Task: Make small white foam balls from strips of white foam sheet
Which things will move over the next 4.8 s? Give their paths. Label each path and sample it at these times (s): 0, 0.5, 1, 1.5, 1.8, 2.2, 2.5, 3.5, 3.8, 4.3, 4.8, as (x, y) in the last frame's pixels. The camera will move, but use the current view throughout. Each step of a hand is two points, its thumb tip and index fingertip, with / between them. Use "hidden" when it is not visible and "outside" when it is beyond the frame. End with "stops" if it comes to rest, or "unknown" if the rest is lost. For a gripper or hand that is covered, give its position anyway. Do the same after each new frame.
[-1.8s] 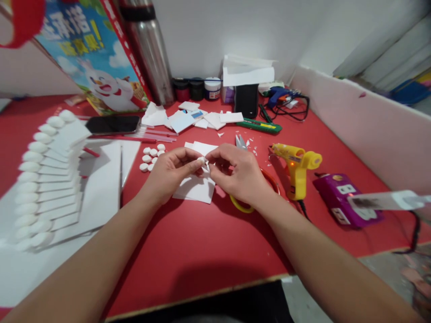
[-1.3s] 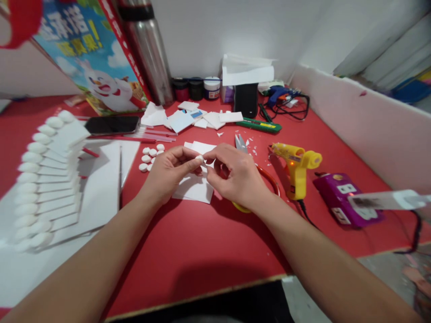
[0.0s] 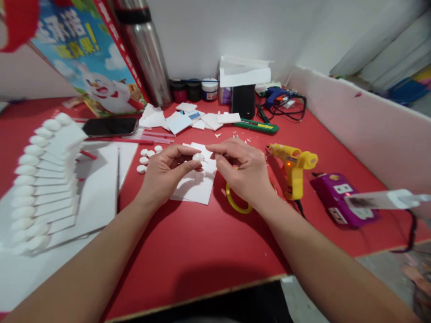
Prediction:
small white foam ball: (198, 160) (196, 157) (200, 158) (203, 160) (202, 162) (203, 167) (205, 169) (203, 165) stops
yellow hot glue gun: (294, 165) (294, 165) (294, 165) (294, 165) (294, 165) (294, 165) (294, 165) (294, 165) (292, 161) (258, 173) (254, 175)
left hand: (202, 163)/(199, 153) (199, 158)/(196, 152) (202, 161)/(201, 150) (206, 165)/(205, 151) (203, 163)/(205, 153) (206, 168)/(201, 162) (207, 170)/(203, 166) (206, 165)/(203, 163) stops
right hand: (222, 155)/(208, 152) (210, 166)/(195, 158) (216, 155)/(210, 153) (204, 164)/(210, 161) (210, 158)/(211, 157) (209, 163)/(207, 167) (210, 164)/(209, 170) unknown

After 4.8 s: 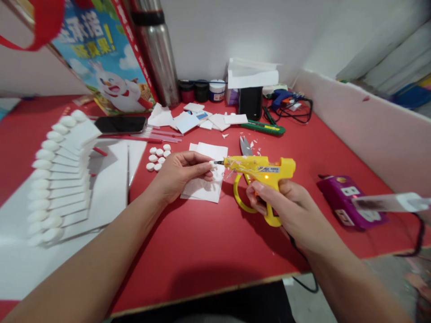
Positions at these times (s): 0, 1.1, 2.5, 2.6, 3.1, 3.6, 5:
small white foam ball: (213, 165) (213, 166) (209, 159) stops
yellow hot glue gun: (266, 175) (266, 176) (301, 160) stops
left hand: (216, 166)/(212, 163) (216, 166)/(212, 163) (209, 159)/(210, 153) stops
right hand: (253, 183)/(254, 203) (252, 184)/(264, 207) (292, 174)/(285, 159) (237, 147)/(230, 148) (217, 152)/(211, 152) (217, 157)/(208, 156) (223, 160)/(209, 157)

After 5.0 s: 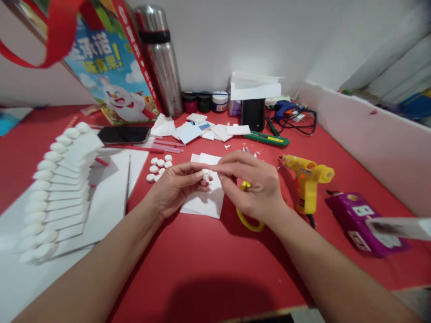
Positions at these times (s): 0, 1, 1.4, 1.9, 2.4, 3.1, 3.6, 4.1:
left hand: (208, 175)/(210, 167) (205, 165)/(205, 171) (206, 165)/(205, 170) (204, 166)/(206, 169) (205, 167)/(206, 171) (204, 168)/(207, 171) (211, 178)/(209, 151) (213, 181)/(212, 152)
right hand: (224, 175)/(210, 173) (215, 170)/(217, 160) (214, 172)/(217, 155) (213, 175)/(215, 158) (213, 175)/(212, 156) (217, 178)/(205, 165) (217, 164)/(218, 154) (209, 175)/(210, 160)

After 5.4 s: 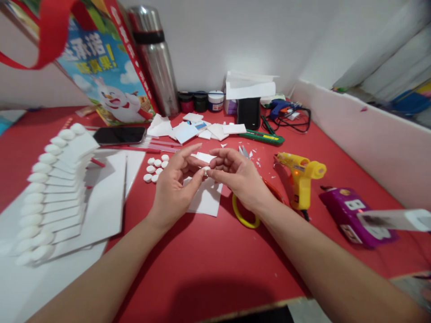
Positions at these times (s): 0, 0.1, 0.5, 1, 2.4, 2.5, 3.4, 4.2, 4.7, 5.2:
left hand: (207, 173)/(201, 145) (207, 173)/(203, 146) (208, 174)/(206, 148) (210, 174)/(204, 146) (203, 178)/(215, 162) (202, 177)/(213, 162) (202, 181)/(216, 163) (201, 169)/(207, 166) (203, 174)/(204, 165) (201, 173)/(201, 165)
right hand: (206, 172)/(212, 155) (206, 173)/(212, 156) (207, 173)/(214, 160) (213, 165)/(217, 153) (224, 152)/(227, 158) (221, 155)/(225, 157) (221, 150)/(223, 155) (216, 156)/(218, 165) (217, 154)/(226, 163) (222, 157)/(219, 158)

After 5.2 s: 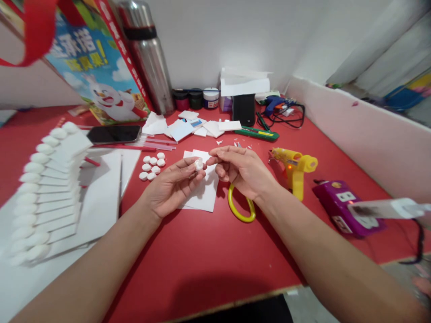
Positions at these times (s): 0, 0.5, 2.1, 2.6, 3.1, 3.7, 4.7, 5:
small white foam ball: (199, 164) (198, 164) (201, 162) (206, 171) (207, 172) (209, 176) stops
scissors with yellow and red handles: (249, 179) (249, 179) (264, 186) (234, 197) (232, 198) (234, 201) (242, 205) (241, 203)
left hand: (196, 170)/(196, 161) (196, 168)/(195, 160) (200, 169)/(197, 161) (208, 175)/(206, 168) (210, 176)/(207, 171) (212, 178)/(205, 174) (211, 181)/(212, 172) (210, 180)/(212, 173)
right hand: (216, 153)/(214, 154) (217, 155)/(219, 156) (241, 201)/(253, 179) (213, 223)/(234, 188) (216, 214)/(230, 188) (223, 210)/(231, 186) (226, 219)/(237, 187) (227, 217)/(234, 188)

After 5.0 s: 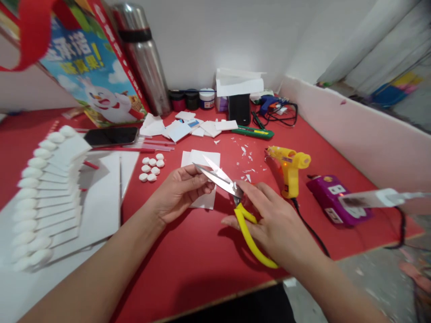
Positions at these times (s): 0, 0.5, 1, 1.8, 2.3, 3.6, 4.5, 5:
small white foam ball: (211, 177) (211, 176) (211, 175) (208, 172) (203, 168) (205, 167) (207, 166) (200, 165)
scissors with yellow and red handles: (240, 199) (254, 195) (258, 191) (241, 184) stops
left hand: (211, 178)/(212, 172) (211, 178)/(212, 171) (210, 176)/(208, 172) (210, 177)/(211, 169) (207, 173)/(209, 161) (208, 169)/(205, 164) (211, 173)/(211, 159) (202, 167)/(203, 164)
right hand: (228, 214)/(233, 185) (240, 202)/(247, 188) (243, 199)/(254, 180) (243, 187)/(249, 188) (204, 171)/(209, 171) (205, 167)/(210, 166) (208, 166)/(213, 163) (211, 166)/(207, 160)

